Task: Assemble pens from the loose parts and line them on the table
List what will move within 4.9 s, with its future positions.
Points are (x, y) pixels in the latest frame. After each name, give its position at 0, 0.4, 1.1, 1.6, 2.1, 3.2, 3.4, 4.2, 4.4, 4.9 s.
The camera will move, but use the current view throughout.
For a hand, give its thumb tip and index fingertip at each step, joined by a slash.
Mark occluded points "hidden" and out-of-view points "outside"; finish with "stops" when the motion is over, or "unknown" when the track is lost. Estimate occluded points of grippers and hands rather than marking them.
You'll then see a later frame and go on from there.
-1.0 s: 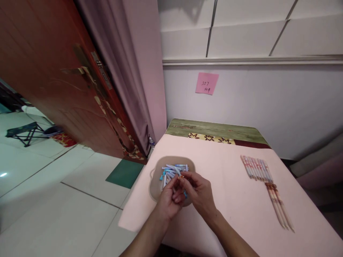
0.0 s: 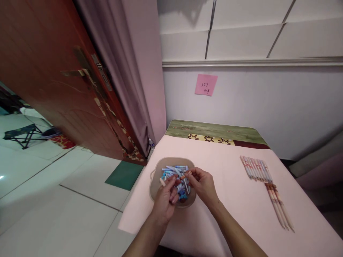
peach patterned upper pen barrel: (184, 176) (185, 174) (189, 173) (184, 174) (183, 180) (185, 181) (180, 181) (174, 179) (174, 179) (167, 172)
cream lower pen barrel: (163, 183) (167, 182) (169, 182) (166, 183) (167, 185) (165, 187) (163, 189) (159, 189) (161, 183) (156, 178)
left hand: (176, 177)/(176, 177) (180, 177)/(182, 179) (184, 180)/(184, 178) (181, 180)/(179, 177) (182, 182)/(181, 179) (180, 182)/(178, 180) (178, 183)/(176, 177) (171, 179)/(165, 171) (172, 176)/(169, 170) (170, 174)/(167, 169)
right hand: (186, 173)/(186, 176) (184, 178)/(184, 175) (186, 177)/(186, 179) (195, 179)/(203, 163) (190, 186)/(191, 172) (188, 184)/(188, 181) (187, 181)/(184, 179) (181, 183)/(179, 182) (185, 179)/(183, 179) (185, 180)/(183, 178)

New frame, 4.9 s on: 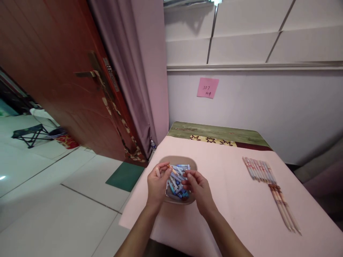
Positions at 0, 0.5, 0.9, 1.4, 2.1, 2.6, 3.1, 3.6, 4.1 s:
peach patterned upper pen barrel: (169, 167) (176, 172) (179, 174) (177, 173) (176, 175) (180, 176) (179, 173) (180, 178) (183, 178)
cream lower pen barrel: (158, 172) (162, 174) (167, 178) (164, 177) (160, 176) (161, 175) (162, 175) (156, 176) (168, 185)
left hand: (172, 169)/(169, 164) (175, 171)/(170, 164) (181, 176)/(179, 173) (178, 173)/(176, 172) (175, 171)/(173, 168) (179, 173)/(179, 177) (174, 169)/(174, 172) (171, 171)/(169, 171) (186, 181)/(183, 176)
right hand: (187, 174)/(185, 174) (181, 178)/(181, 176) (182, 179)/(180, 178) (181, 184)/(183, 188) (182, 181)/(180, 179) (183, 181)/(182, 175) (186, 176)/(186, 179) (186, 178)/(187, 180) (188, 177)/(185, 187)

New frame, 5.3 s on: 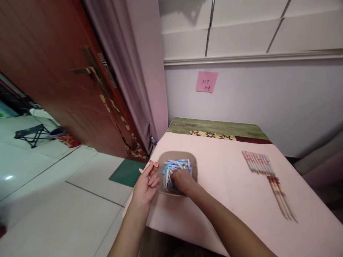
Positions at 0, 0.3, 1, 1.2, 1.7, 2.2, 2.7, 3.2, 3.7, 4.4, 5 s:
peach patterned upper pen barrel: (156, 165) (156, 164) (178, 169) (178, 169) (178, 170) (176, 169) (179, 172) (181, 172) (167, 165) (158, 155) (157, 156)
cream lower pen barrel: (141, 171) (142, 170) (153, 172) (156, 173) (164, 174) (161, 174) (164, 176) (165, 176) hidden hidden hidden
left hand: (152, 163)/(154, 164) (153, 163)/(154, 164) (174, 167)/(176, 168) (175, 168)/(176, 169) (177, 168)/(176, 172) (172, 168)/(174, 168) (177, 170)/(176, 172) (180, 170)/(179, 173) (163, 163)/(165, 162) (154, 156)/(155, 156) (154, 157)/(155, 156)
right hand: (175, 179)/(173, 181) (174, 177)/(173, 179) (184, 170)/(182, 166) (183, 170)/(182, 170) (183, 173)/(179, 171) (187, 172)/(188, 169) (189, 175)/(187, 171) (188, 175)/(184, 172) (190, 165)/(189, 165) (173, 172)/(171, 175) (171, 170)/(170, 174)

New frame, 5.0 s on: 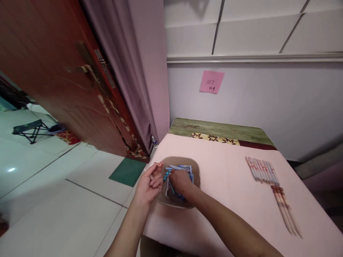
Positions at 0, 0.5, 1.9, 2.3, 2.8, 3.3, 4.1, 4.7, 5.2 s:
peach patterned upper pen barrel: (159, 165) (161, 166) (180, 172) (165, 167) (165, 169) (166, 169) (178, 173) (183, 173) (186, 176)
cream lower pen barrel: hidden hidden (166, 174) hidden hidden hidden (164, 176) (169, 176) (172, 178)
left hand: (156, 165)/(157, 165) (159, 166)/(159, 166) (176, 170)/(177, 170) (163, 169)/(164, 168) (162, 170)/(165, 169) (163, 170)/(166, 169) (175, 172)/(180, 172) (181, 172)/(181, 174) (186, 175)/(186, 177)
right hand: (173, 178)/(172, 181) (173, 179)/(172, 182) (192, 171)/(192, 176) (180, 181)/(178, 183) (172, 184)/(172, 188) (169, 186)/(168, 188) (189, 179)/(190, 179) (190, 177)/(187, 178) (188, 181)/(191, 177)

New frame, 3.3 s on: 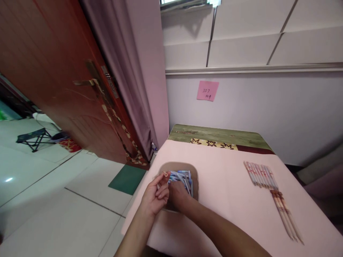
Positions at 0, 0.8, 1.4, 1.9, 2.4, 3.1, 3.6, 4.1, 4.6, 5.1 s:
peach patterned upper pen barrel: (165, 174) (177, 178) (181, 178) (185, 181) (178, 176) (182, 176) (162, 172) (163, 175) (168, 176) (174, 174)
cream lower pen barrel: hidden (163, 181) (168, 180) (171, 182) (166, 180) (179, 188) (160, 183) (164, 184) (168, 185) (172, 187)
left hand: (163, 175)/(165, 174) (174, 177)/(178, 176) (180, 176)/(180, 179) (184, 179)/(184, 181) (177, 176)/(179, 175) (183, 175)/(185, 176) (162, 173)/(163, 170) (162, 176)/(163, 174) (169, 178)/(170, 175) (173, 174)/(173, 171)
right hand: (168, 192)/(168, 194) (187, 183)/(188, 183) (187, 181)/(185, 182) (186, 185)/(189, 181) (193, 181)/(192, 184) (180, 191)/(181, 190) (199, 178)/(198, 180) (188, 183)/(188, 184) (187, 180)/(186, 177) (193, 198)/(189, 198)

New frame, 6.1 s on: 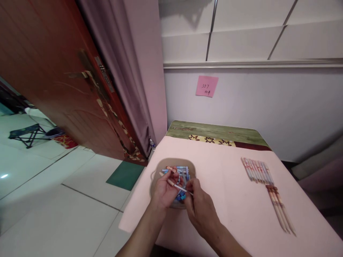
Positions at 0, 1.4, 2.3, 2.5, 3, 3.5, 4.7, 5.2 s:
peach patterned upper pen barrel: (171, 169) (177, 173) (179, 175) (178, 174) (177, 173) (179, 173) (174, 175) (170, 177)
cream lower pen barrel: (171, 182) (180, 187) (191, 183) (191, 184) (191, 184) (192, 182) (181, 182) (179, 187)
thin white pen refill: (183, 189) (191, 190) hidden hidden hidden hidden hidden hidden
left hand: (173, 170)/(171, 168) (178, 172)/(178, 171) (178, 174)/(179, 173) (178, 175)/(179, 173) (182, 175)/(180, 174) (185, 175)/(180, 173) (178, 180)/(170, 167) (170, 176)/(170, 175)
right hand: (189, 195)/(186, 191) (184, 190)/(183, 190) (195, 189)/(193, 186) (196, 190)/(193, 188) (197, 189)/(194, 186) (198, 186)/(195, 185) (181, 177)/(178, 184) (180, 179)/(180, 180)

